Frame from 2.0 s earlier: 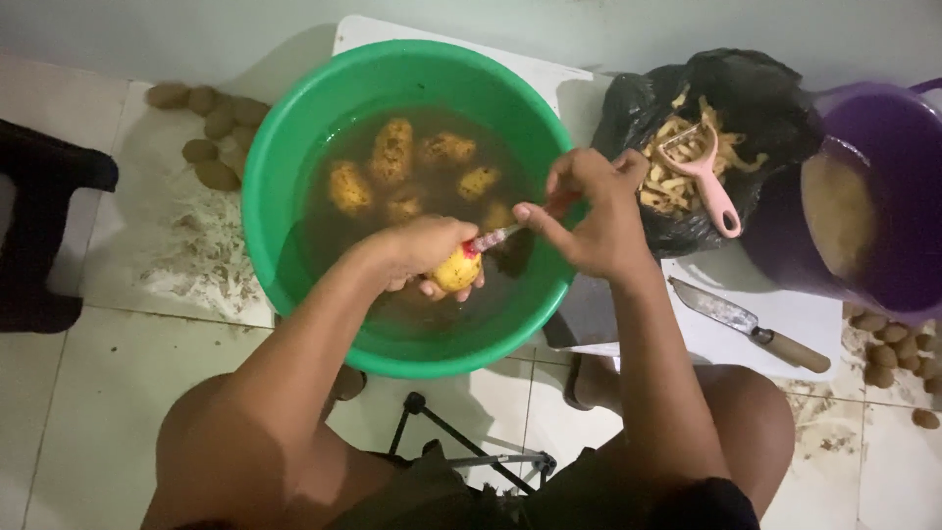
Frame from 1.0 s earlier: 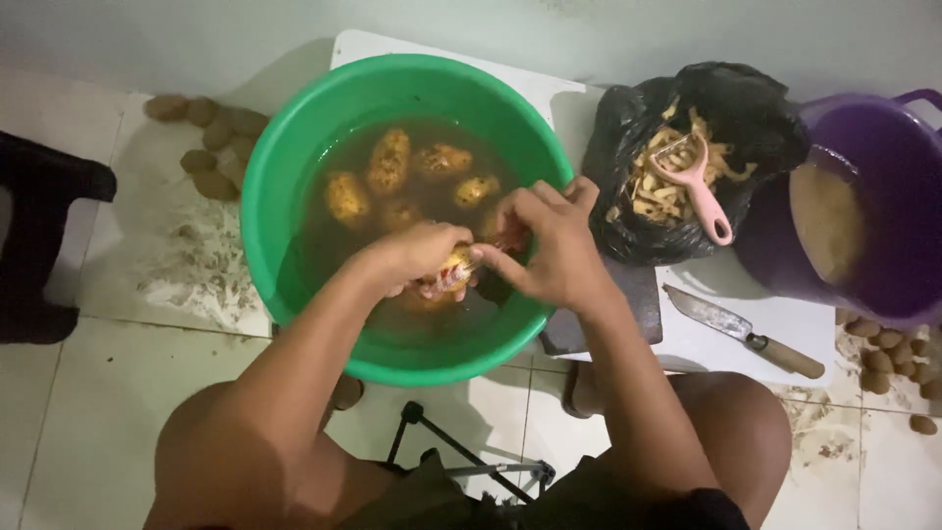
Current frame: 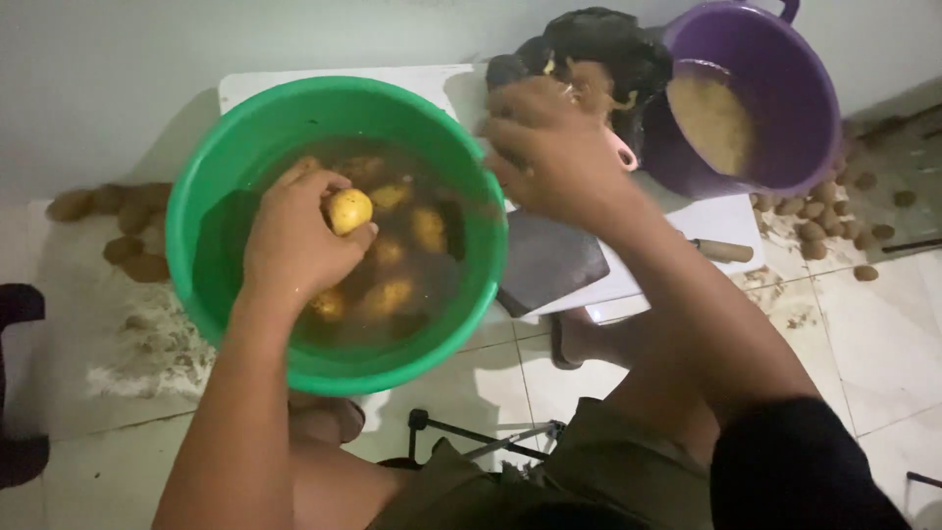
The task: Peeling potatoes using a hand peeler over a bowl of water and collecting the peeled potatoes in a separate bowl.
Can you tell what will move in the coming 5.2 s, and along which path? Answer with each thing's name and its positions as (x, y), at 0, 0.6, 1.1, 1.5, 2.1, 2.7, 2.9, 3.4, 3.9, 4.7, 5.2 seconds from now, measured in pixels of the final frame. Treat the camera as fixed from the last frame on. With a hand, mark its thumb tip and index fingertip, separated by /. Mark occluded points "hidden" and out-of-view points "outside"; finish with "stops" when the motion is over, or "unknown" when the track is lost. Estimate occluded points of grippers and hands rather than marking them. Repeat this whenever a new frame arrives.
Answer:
small yellow potato: (349, 211) (389, 262) (387, 286) (345, 234) (457, 161) (553, 170) (544, 158) (572, 124) (593, 73) (632, 71) (632, 54)
red toothbrush: (483, 188) (428, 187) stops
pink hand peeler: (606, 135) (606, 135) (606, 135) (588, 119) (630, 85) (621, 93) (636, 81) (659, 86) (690, 65) (679, 76) (685, 58)
left hand: (373, 229)/(349, 192) (417, 276)/(381, 230) (409, 289)/(377, 256) (368, 240)/(339, 203) (481, 169)/(454, 122) (570, 156)/(543, 157) (569, 145)/(540, 144) (599, 129)/(563, 99) (595, 42)/(594, 59) (628, 54)/(634, 55) (617, 39)/(633, 40)
right hand: (488, 151)/(487, 138) (651, 253)/(655, 241) (636, 198)/(645, 186) (597, 152)/(608, 135) (641, 121)/(647, 91) (631, 121)/(636, 116) (651, 112)/(648, 108) (668, 114)/(663, 125) (706, 81)/(688, 70) (684, 95)/(682, 76) (682, 78)/(680, 69)

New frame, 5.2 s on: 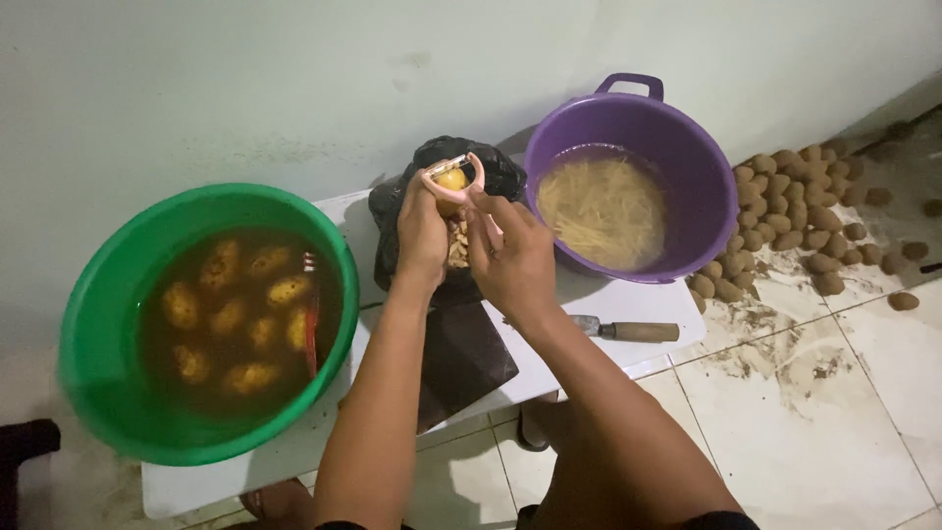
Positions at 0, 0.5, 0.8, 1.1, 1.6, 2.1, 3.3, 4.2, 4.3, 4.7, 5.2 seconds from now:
small yellow potato: (450, 185) (444, 174) (450, 182) (450, 196) (456, 198) (433, 203) (449, 215) (423, 207) (431, 204) (425, 202) (430, 214)
pink hand peeler: (469, 196) (466, 200) (474, 200) (486, 194) (474, 210) (455, 236) (462, 229) (468, 237) (456, 246) (454, 241) (451, 230)
left hand: (427, 178)/(453, 171) (421, 169)/(448, 174) (430, 166)/(460, 175) (428, 174)/(458, 191) (455, 194)/(437, 180) (405, 193)/(411, 182) (424, 199)/(446, 198) (393, 190)/(416, 199) (403, 189)/(425, 191) (392, 191)/(418, 203) (404, 206)/(416, 216)
right hand: (472, 213)/(467, 206) (472, 218)/(467, 209) (480, 214)/(476, 201) (505, 211)/(499, 197) (480, 231)/(475, 214) (464, 249)/(459, 238) (466, 244)/(463, 234) (480, 252)/(478, 238) (471, 259)/(465, 249) (466, 255)/(459, 245) (469, 243)/(464, 237)

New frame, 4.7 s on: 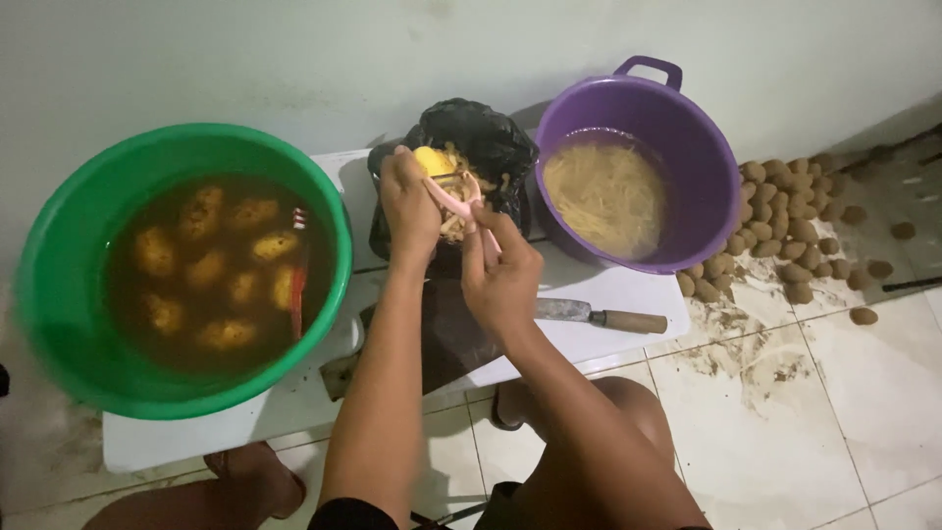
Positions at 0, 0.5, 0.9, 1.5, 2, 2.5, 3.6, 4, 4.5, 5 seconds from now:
small yellow potato: (433, 166) (436, 180) (448, 195) (432, 176) (455, 205) (427, 177) (438, 194) (431, 175) (439, 188) (430, 214)
pink hand peeler: (464, 209) (460, 198) (478, 184) (459, 214) (463, 183) (464, 206) (490, 183) (491, 185) (494, 192) (504, 205)
left hand: (399, 150)/(424, 167) (410, 168)/(420, 181) (417, 169)/(438, 175) (422, 165)/(444, 183) (438, 174)/(457, 184) (386, 155)/(434, 164) (424, 161)/(446, 180) (416, 151)/(445, 168) (421, 158)/(451, 177) (410, 184)/(446, 234)
right hand: (475, 225)/(468, 214) (477, 214)/(472, 207) (489, 199)/(480, 192) (469, 230)/(463, 221) (481, 197)/(475, 190) (474, 221)/(466, 210) (508, 204)/(490, 209) (509, 203)/(497, 206) (513, 214)/(504, 207) (525, 227)/(517, 214)

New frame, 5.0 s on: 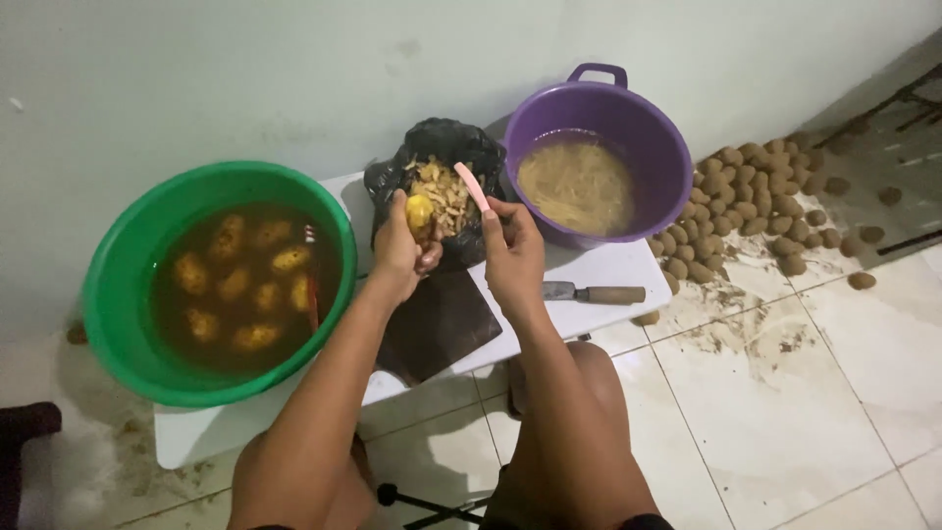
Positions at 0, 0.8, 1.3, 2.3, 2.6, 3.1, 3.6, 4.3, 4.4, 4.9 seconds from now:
small yellow potato: (418, 213) (435, 190) (424, 184) (418, 195) (408, 191) (411, 184) (421, 195) (422, 198) (415, 193) (409, 179)
pink hand peeler: (477, 196) (454, 219) (444, 218) (464, 186) (440, 213) (430, 217) (440, 202) (462, 191) (457, 195) (436, 209)
left hand: (399, 190)/(434, 229) (440, 185)/(422, 183) (404, 163)/(428, 175) (397, 173)/(426, 191) (387, 175)/(414, 187) (397, 177)/(412, 188) (400, 183)/(421, 189) (403, 168)/(426, 188) (402, 176)/(423, 190) (385, 169)/(415, 182)
right hand: (496, 212)/(489, 203) (463, 237)/(462, 225) (448, 235)/(447, 223) (474, 204)/(467, 198) (447, 231)/(448, 219) (434, 234)/(433, 227) (450, 217)/(447, 208) (475, 206)/(466, 204) (468, 210)/(462, 206) (443, 224)/(439, 214)

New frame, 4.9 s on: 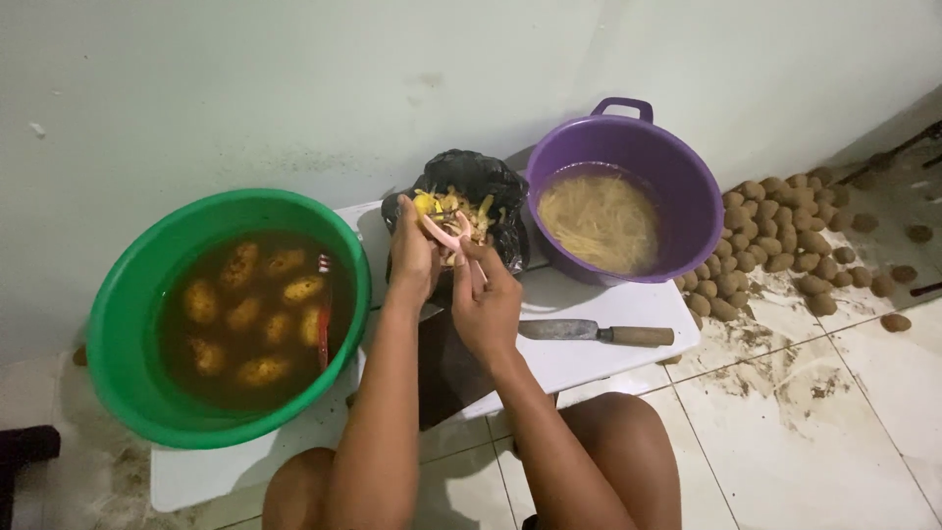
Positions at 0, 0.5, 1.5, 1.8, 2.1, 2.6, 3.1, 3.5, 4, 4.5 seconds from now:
small yellow potato: (427, 209) (450, 236) (424, 217) (452, 235) (415, 225) (420, 213) (427, 210) (438, 222) (419, 205) (433, 214)
pink hand peeler: (455, 243) (465, 236) (453, 242) (465, 231) (483, 227) (462, 243) (451, 249) (468, 219) (445, 243) (452, 223)
left hand: (402, 199)/(432, 213) (443, 221)/(458, 213) (407, 199)/(428, 216) (432, 212)/(443, 233) (406, 199)/(425, 215) (394, 190)/(434, 202) (406, 197)/(425, 202) (430, 206)/(452, 209) (397, 204)/(427, 194) (412, 207)/(435, 198)
right hand: (462, 259)/(458, 247) (474, 251)/(471, 242) (468, 253)/(460, 239) (479, 246)/(471, 240) (493, 248)/(478, 251) (471, 257)/(469, 237) (457, 266)/(456, 255) (477, 240)/(471, 236) (452, 259)/(448, 251) (461, 243)/(457, 230)

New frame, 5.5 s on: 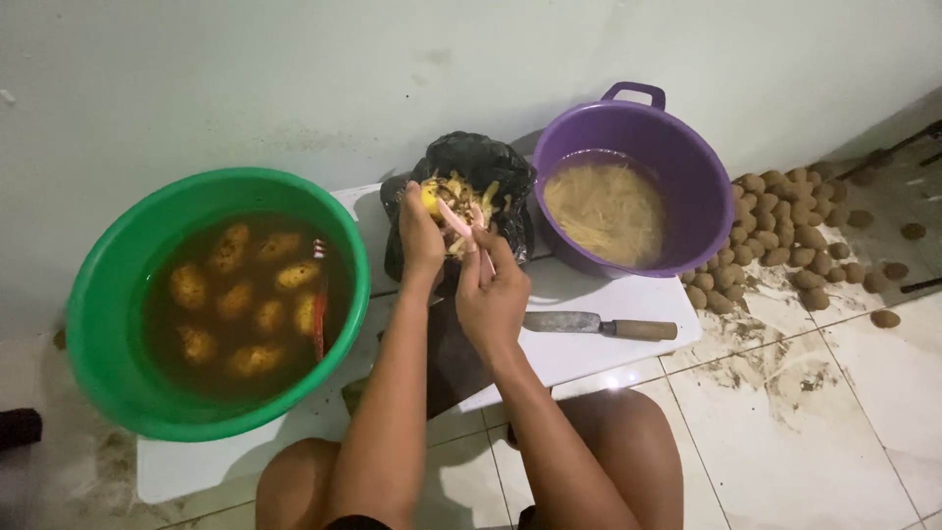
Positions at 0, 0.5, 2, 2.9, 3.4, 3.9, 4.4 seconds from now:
small yellow potato: (430, 197) (428, 202) (418, 201) (443, 218) (425, 213) (437, 212) (441, 218)
left hand: (416, 181)/(436, 190) (411, 186)/(422, 194) (383, 175)/(415, 180) (415, 196)/(430, 206) (389, 186)/(431, 197) (425, 203)/(443, 212) (410, 195)/(431, 214)
right hand: (471, 249)/(468, 235) (474, 247)/(469, 238) (465, 254)/(459, 241) (472, 236)/(466, 228) (473, 249)/(469, 238) (472, 250)/(468, 242) (485, 233)/(476, 231)

